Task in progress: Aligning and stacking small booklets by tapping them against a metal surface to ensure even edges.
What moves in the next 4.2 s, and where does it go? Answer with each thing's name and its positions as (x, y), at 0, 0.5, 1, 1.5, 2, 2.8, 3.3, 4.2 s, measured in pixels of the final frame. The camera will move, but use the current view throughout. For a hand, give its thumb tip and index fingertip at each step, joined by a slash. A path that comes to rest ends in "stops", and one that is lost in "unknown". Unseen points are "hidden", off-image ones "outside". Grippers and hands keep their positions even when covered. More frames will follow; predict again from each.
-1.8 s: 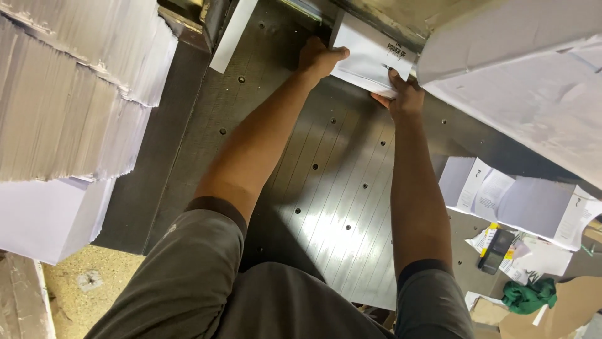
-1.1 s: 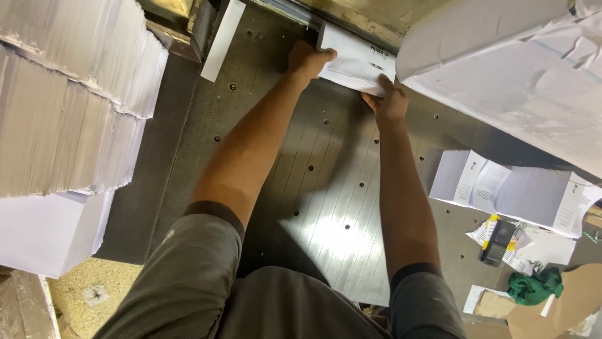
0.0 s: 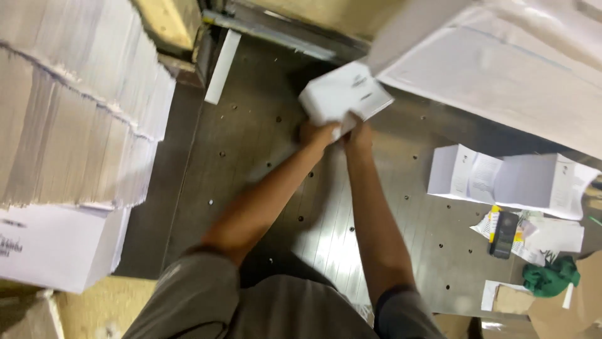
stack of white printed booklets with title page: (344, 96) (328, 218) (329, 241) (329, 250) (315, 241) (326, 235) (327, 237) (321, 174)
left hand: (342, 120)/(320, 122) (317, 220)/(307, 194) (306, 245)/(317, 225) (295, 240)/(295, 230) (300, 249)/(291, 219) (307, 236)/(305, 217) (297, 234)/(288, 198) (311, 194)/(287, 173)
right hand: (347, 118)/(351, 118) (336, 237)/(352, 210) (320, 247)/(342, 228) (329, 256)/(328, 243) (331, 255)/(343, 236) (319, 250)/(321, 226) (338, 248)/(360, 226) (329, 200)/(334, 197)

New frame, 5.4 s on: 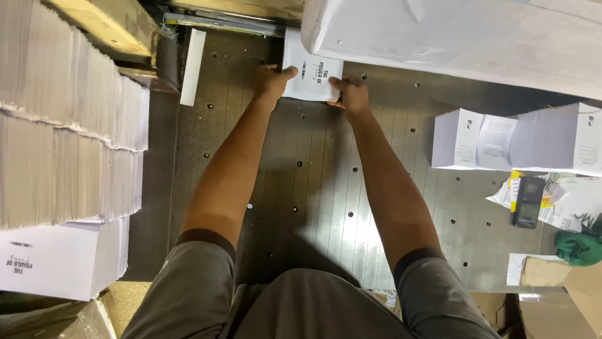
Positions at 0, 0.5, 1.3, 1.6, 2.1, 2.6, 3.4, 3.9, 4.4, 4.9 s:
stack of white printed booklets with title page: (312, 68) (309, 68) (294, 59) (291, 56) (292, 53) (291, 54) (312, 48) stops
left hand: (297, 69)/(290, 73) (291, 86)/(287, 92) (286, 80)/(276, 70) (285, 79)/(276, 62) (286, 75)/(278, 56) (288, 77)/(275, 60) (239, 274)/(220, 245) (226, 254)/(231, 265) stops
right hand: (328, 76)/(334, 78) (331, 88)/(333, 93) (313, 93)/(328, 90) (311, 78)/(327, 74) (312, 76)/(326, 72) (321, 79)/(334, 72) (485, 257)/(471, 277) (487, 258)/(477, 274) stops

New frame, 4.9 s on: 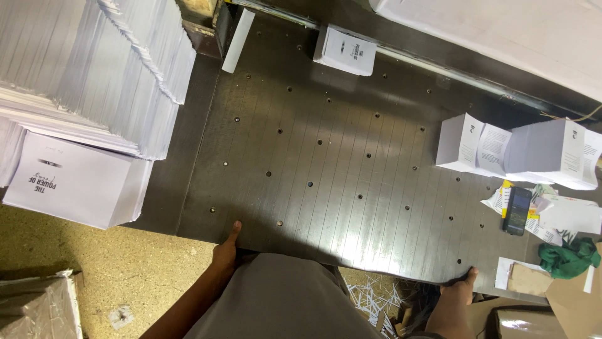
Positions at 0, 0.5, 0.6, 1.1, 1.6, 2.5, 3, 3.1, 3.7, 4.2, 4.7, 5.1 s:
stack of white printed booklets with title page: (346, 51) (346, 51) (346, 51) (343, 48) (346, 54) (204, 230) (235, 242) (243, 239) (281, 193) (281, 194) (309, 196) (415, 198)
left hand: (240, 221)/(235, 240) (237, 236)/(235, 251) (232, 237)/(227, 255) (219, 203)/(215, 216) (218, 200)/(216, 215) (206, 245)/(208, 240) (219, 258)/(223, 239) (223, 248)/(235, 242) (266, 203)/(261, 174) (262, 201)/(260, 175) (294, 200)/(288, 182) (408, 190)/(391, 168)
right hand: (477, 265)/(465, 281) (451, 265)/(454, 282) (407, 243)/(428, 236) (335, 75)/(331, 83) (364, 55)/(379, 54) (222, 224)/(220, 189) (275, 197)/(247, 217) (278, 199)/(262, 218) (289, 205)/(300, 183) (299, 205)/(301, 175) (323, 208)/(329, 196) (414, 216)/(413, 215)

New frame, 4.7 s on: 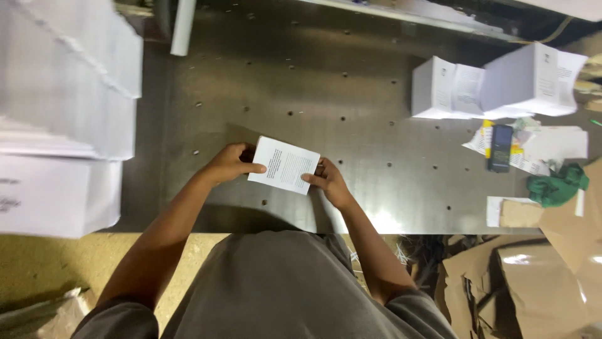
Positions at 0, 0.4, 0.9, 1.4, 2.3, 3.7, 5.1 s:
stack of white printed booklets with title page: (284, 166) (387, 148) (480, 82) (475, 86) stops
stack of white booklets with small black logo: outside outside outside outside outside outside (325, 149)
left hand: (270, 173)/(262, 157) (383, 141)/(365, 123) (471, 67)/(465, 61) (469, 68)/(467, 63) (453, 53)/(446, 36) (246, 124)/(235, 93) (321, 147)/(306, 135)
right hand: (301, 176)/(307, 164) (393, 166)/(394, 165) (480, 101)/(473, 112) (483, 97)/(470, 109) (446, 148)/(434, 156) (349, 51)/(332, 49) (336, 156)/(342, 149)

